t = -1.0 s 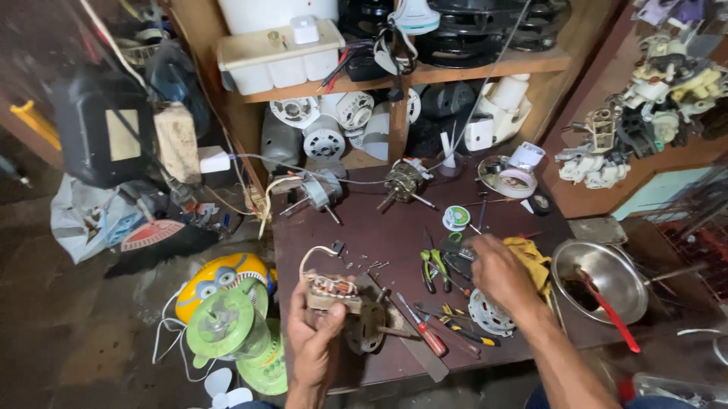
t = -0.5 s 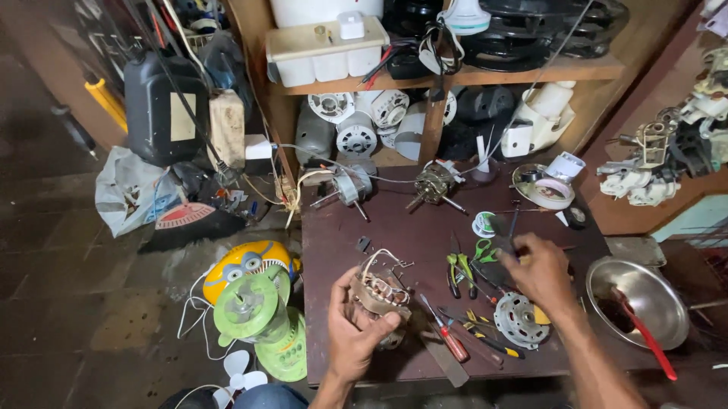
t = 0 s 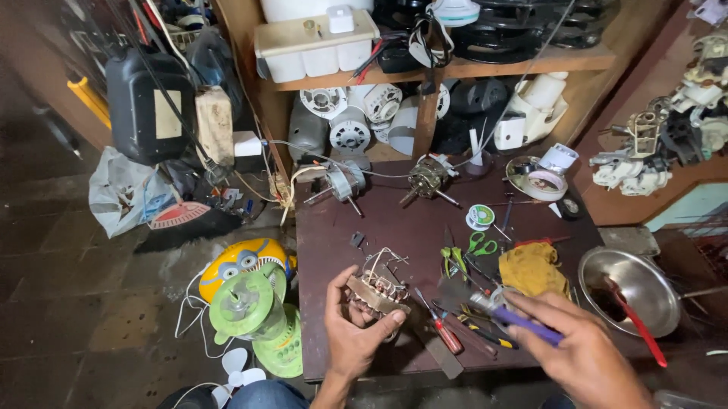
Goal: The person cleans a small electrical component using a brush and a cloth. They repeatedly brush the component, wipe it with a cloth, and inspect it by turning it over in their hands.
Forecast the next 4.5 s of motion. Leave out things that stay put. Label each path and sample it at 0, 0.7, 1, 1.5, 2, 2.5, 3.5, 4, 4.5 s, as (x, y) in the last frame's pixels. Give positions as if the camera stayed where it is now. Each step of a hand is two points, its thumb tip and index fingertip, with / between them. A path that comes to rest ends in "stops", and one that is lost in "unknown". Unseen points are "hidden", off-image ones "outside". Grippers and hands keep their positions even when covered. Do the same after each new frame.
copper-wound motor stator: (377, 297) (392, 307) (395, 307) (387, 306) (392, 314) (389, 309) (398, 314) (389, 306) (386, 308)
purple-handled brush: (504, 315) (478, 329) (512, 343) (472, 355) (464, 359) (474, 355) (461, 363) (480, 360) (500, 359)
left hand: (402, 314)/(359, 269) (420, 332)/(378, 280) (418, 331)/(378, 279) (414, 331)/(371, 278) (422, 346)/(383, 284) (415, 331)/(374, 281) (418, 343)/(387, 282) (404, 331)/(376, 280) (380, 314)/(384, 282)
right hand: (512, 334)/(501, 295) (481, 341)/(506, 336) (507, 341)/(533, 339) (469, 361)/(482, 356) (476, 378)/(485, 366) (464, 361)/(472, 369) (453, 372)/(467, 379) (481, 376)/(497, 373) (491, 354)/(502, 353)

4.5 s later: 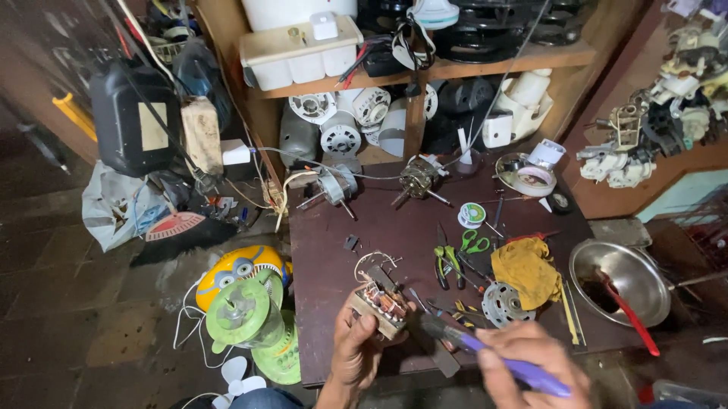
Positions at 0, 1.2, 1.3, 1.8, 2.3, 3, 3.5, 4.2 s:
copper-wound motor stator: (381, 309) (349, 305) (319, 290) (292, 284) (329, 292) (266, 285) (282, 286) (336, 291)
purple-handled brush: (491, 354) (508, 281) stops
gray motor end cover with rotor shaft: hidden (383, 318) (383, 318) (377, 320) (426, 238) (412, 220) stops
left hand: (375, 316)/(379, 283) (343, 327)/(340, 267) (313, 307)/(315, 262) (295, 286)/(280, 280) (345, 306)/(309, 284) (262, 287)/(257, 284) (280, 287)/(272, 280) (352, 303)/(316, 283)
right hand: (483, 350)/(493, 348) (513, 309)/(508, 293) (498, 310)/(500, 293) (373, 350)/(384, 290) (416, 259)/(436, 219) (403, 240)/(408, 213) (351, 315)/(344, 315) (404, 279)/(404, 276)

